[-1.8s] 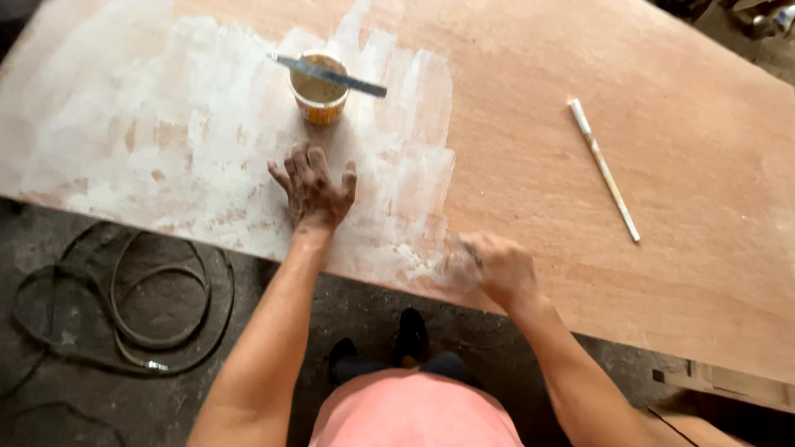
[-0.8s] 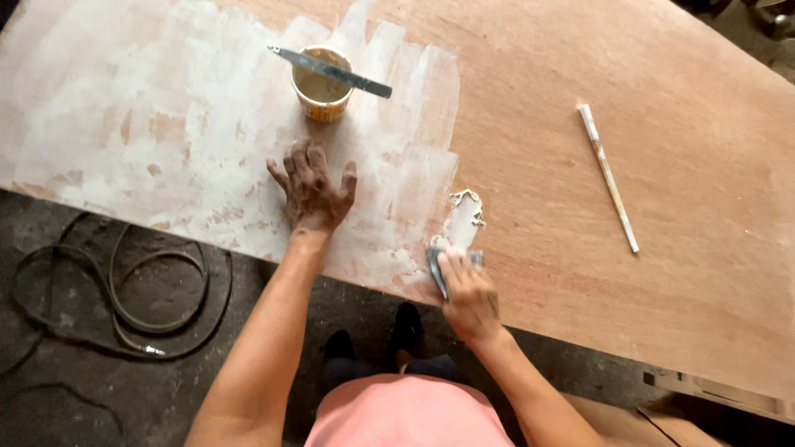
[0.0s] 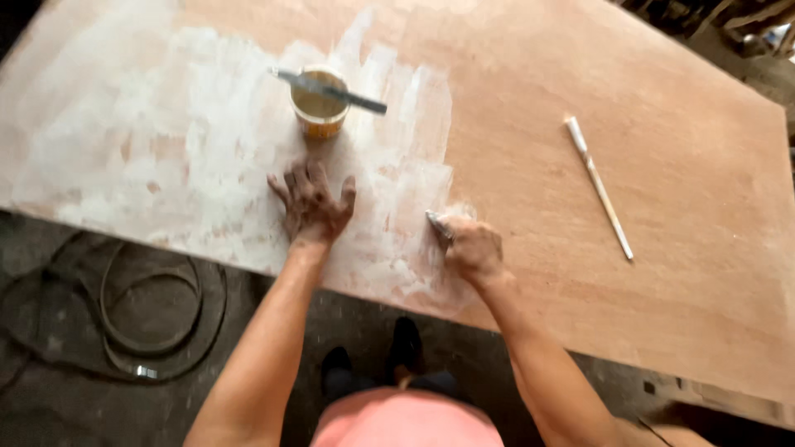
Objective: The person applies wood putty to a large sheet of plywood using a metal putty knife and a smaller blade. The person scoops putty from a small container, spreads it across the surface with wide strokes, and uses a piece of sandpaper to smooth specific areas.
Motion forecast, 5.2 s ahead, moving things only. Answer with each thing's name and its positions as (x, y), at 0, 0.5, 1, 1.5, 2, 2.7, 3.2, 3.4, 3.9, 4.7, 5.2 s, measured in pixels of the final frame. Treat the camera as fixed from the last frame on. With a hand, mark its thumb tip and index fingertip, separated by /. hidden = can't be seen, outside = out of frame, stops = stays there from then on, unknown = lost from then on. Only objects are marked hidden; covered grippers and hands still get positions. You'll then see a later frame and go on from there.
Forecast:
wide dark metal scraper: (441, 228) (451, 260) (447, 338) (504, 301) (557, 283) (542, 260) (517, 212) (502, 152) (459, 169) (434, 228) (554, 263)
left hand: (350, 187)/(317, 168) (347, 187)/(316, 171) (325, 186)/(306, 167) outside/(386, 430) outside/(486, 405) (359, 221)/(326, 191) (345, 162)/(311, 140) (349, 160)/(316, 140) (353, 160)/(319, 142) (344, 156)/(310, 137) (342, 134)/(285, 99)
right hand: (442, 229)/(436, 224) (452, 267)/(444, 255) (470, 337)/(451, 323) (503, 302)/(503, 288) (559, 288)/(553, 277) (544, 264)/(540, 254) (517, 211)/(512, 198) (499, 146)/(491, 133) (465, 165)/(452, 157) (446, 233)/(443, 230) (559, 264)/(557, 257)

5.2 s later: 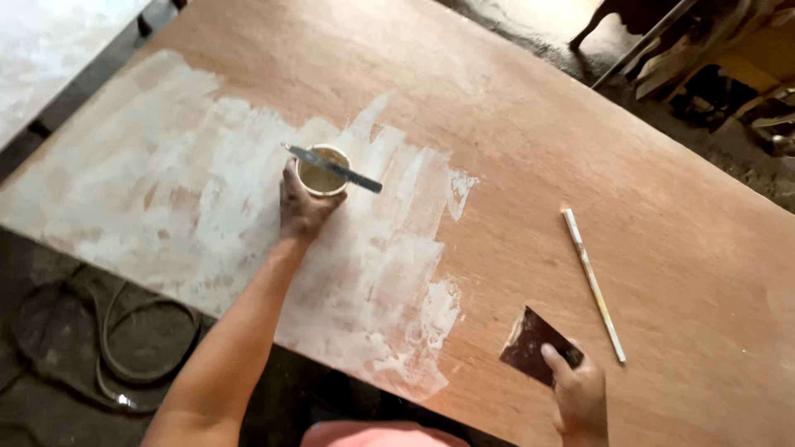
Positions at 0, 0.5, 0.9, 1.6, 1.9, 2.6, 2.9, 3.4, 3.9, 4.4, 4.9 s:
small yellow putty cup: (323, 171) (357, 269) (357, 270) (347, 278) stops
narrow metal knife blade: (333, 168) (368, 264) (364, 267) (383, 271) (387, 337) (388, 289) (397, 296) (366, 325) (385, 300) (393, 295) (424, 307)
wide dark metal scraper: (539, 346) (482, 334) (370, 312) (295, 280) (312, 276) (302, 289) (304, 284) (317, 287) (318, 293) (312, 281) (310, 280)
left hand: (343, 195)/(294, 159) (383, 291)/(335, 253) (369, 325)/(350, 294) (289, 286)/(295, 284) (305, 277)/(315, 283) (296, 291)/(306, 298) (298, 291)/(301, 303) (297, 282)/(312, 295) (302, 288)/(316, 303) (297, 281)/(308, 294) (302, 281)/(303, 294)
right hand: (544, 349)/(543, 340) (487, 336)/(485, 322) (382, 310)/(374, 303) (392, 283)/(396, 284) (388, 344)/(380, 327) (402, 299)/(396, 283) (402, 300)/(408, 297) (385, 336)/(379, 323) (396, 315)/(390, 305) (407, 311)/(401, 292) (438, 328)/(426, 311)

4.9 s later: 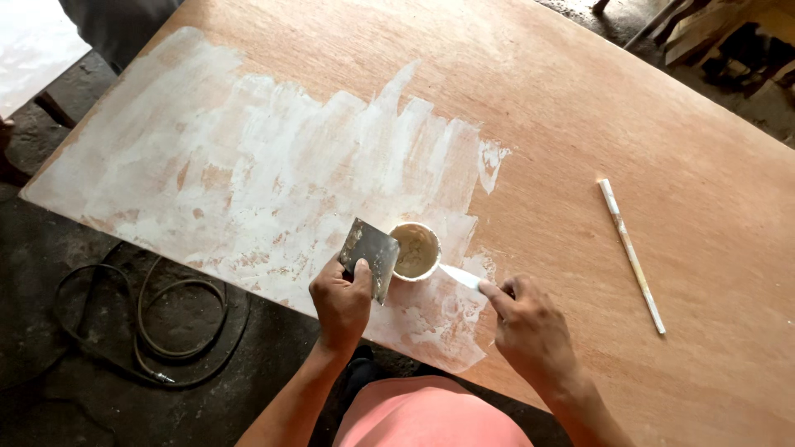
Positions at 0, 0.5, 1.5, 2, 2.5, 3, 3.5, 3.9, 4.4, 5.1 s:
small yellow putty cup: (414, 252) (414, 252) (414, 252) (414, 252) (414, 252) (414, 252) (414, 252) (414, 252) (414, 252) (428, 262)
narrow metal knife blade: (479, 284) (494, 308) (424, 285) (425, 295) (470, 267) (440, 295) (463, 265) (462, 273) (486, 294) (534, 350)
wide dark metal scraper: (369, 258) (365, 245) (378, 261) (382, 268) (376, 252) (387, 279) (364, 258) (329, 248) (335, 200) (382, 203)
left hand: (361, 259)/(362, 272) (363, 259)/(358, 248) (363, 255)/(374, 250) (366, 257)/(380, 253) (364, 257)/(374, 248) (361, 287)/(362, 290) (338, 260)/(340, 260) (304, 246)/(296, 225) (363, 255)/(325, 212) (428, 288)/(389, 222)
right hand: (493, 305)/(479, 288) (482, 310)/(471, 296) (445, 298)/(430, 285) (447, 305)/(431, 293) (479, 282)/(468, 268) (458, 308)/(448, 297) (471, 277)/(472, 262) (474, 287)/(471, 271) (502, 311)/(499, 295) (546, 363)/(544, 352)

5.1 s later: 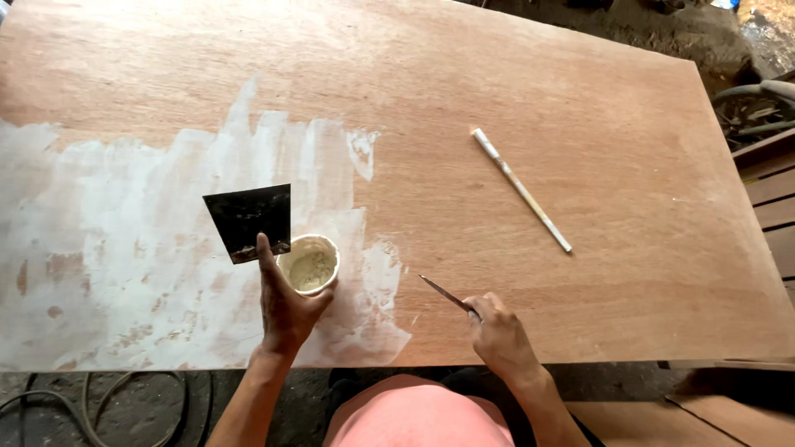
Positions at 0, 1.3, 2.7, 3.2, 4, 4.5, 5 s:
small yellow putty cup: (309, 264) (496, 273) stops
narrow metal knife blade: (457, 302) (551, 245) (555, 256) (556, 261) (514, 253) (512, 279) (537, 268)
wide dark metal scraper: (251, 222) (450, 292) (424, 278) (423, 275) (454, 263) (464, 259) (453, 257)
left hand: (338, 285)/(262, 239) (450, 291)/(426, 291) (414, 286)/(416, 280) (412, 288)/(421, 281) (439, 273)/(448, 265) (450, 269)/(456, 259) (441, 268)/(453, 270)
right hand: (470, 310)/(467, 300) (562, 260)/(559, 248) (576, 267)/(570, 254) (572, 264)/(565, 259) (521, 251)/(530, 259) (523, 281)/(531, 286) (564, 278)/(562, 274)

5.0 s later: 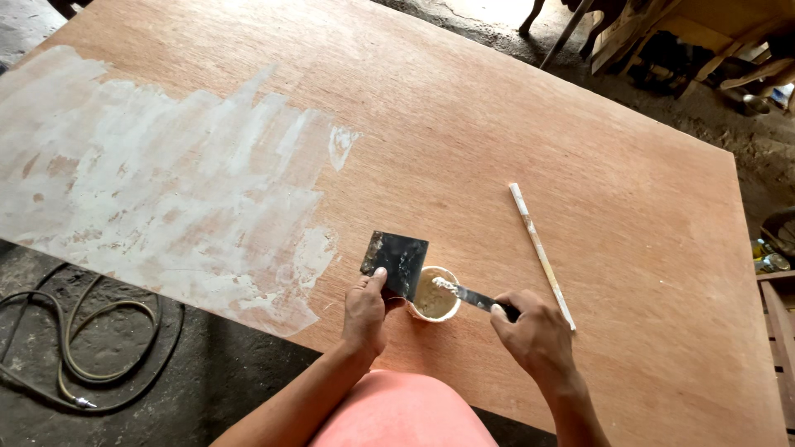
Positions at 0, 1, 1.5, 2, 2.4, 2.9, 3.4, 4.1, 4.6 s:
small yellow putty cup: (434, 294) (434, 294) (434, 294) (434, 294) (434, 294) (434, 294) (426, 293) (486, 268) (501, 255)
narrow metal knife blade: (476, 298) (472, 304) (444, 286) (470, 296) (460, 286) (460, 306) (430, 285) (496, 258) (521, 262)
wide dark metal scraper: (395, 263) (387, 267) (396, 262) (392, 263) (408, 268) (387, 259) (367, 267) (411, 306) (387, 313)
left hand: (380, 269)/(391, 275) (371, 274)/(381, 276) (382, 270)/(390, 269) (377, 270)/(387, 272) (390, 273)/(403, 272) (370, 269)/(380, 264) (353, 276)/(361, 268) (395, 297)/(400, 302) (361, 278)/(362, 282)
right hand: (497, 314)/(500, 312) (488, 313)/(479, 305) (449, 297)/(456, 310) (488, 304)/(488, 301) (472, 301)/(465, 288) (474, 311)/(463, 300) (414, 319)/(426, 253) (481, 270)/(496, 226) (401, 299)/(396, 290)

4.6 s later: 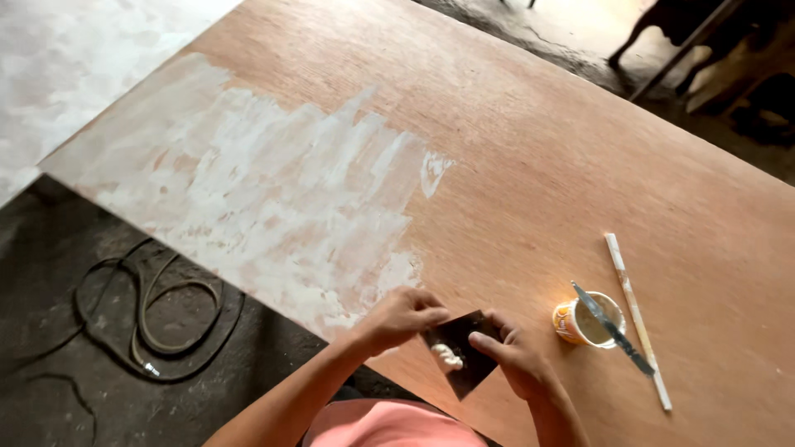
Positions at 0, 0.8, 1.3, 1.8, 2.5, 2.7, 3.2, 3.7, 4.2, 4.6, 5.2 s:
wide dark metal scraper: (461, 353) (486, 171) (486, 179) (446, 260) (456, 198) (444, 173) (474, 188) (505, 198) (486, 269) (417, 245) (412, 310)
left hand: (442, 313)/(439, 315) (384, 202)/(369, 172) (386, 205)/(372, 177) (388, 200)/(373, 174) (385, 198)/(372, 175) (385, 198)/(371, 174) (390, 202)/(375, 177) stops
right hand: (477, 340)/(471, 329) (485, 183)/(482, 174) (494, 189)/(485, 192) (449, 239)/(439, 230) (455, 197)/(449, 202) (452, 179)/(439, 176) (465, 217)/(469, 219) (513, 206)/(508, 206) (487, 265)/(481, 261) (423, 247)/(427, 242) (420, 320)/(414, 305)

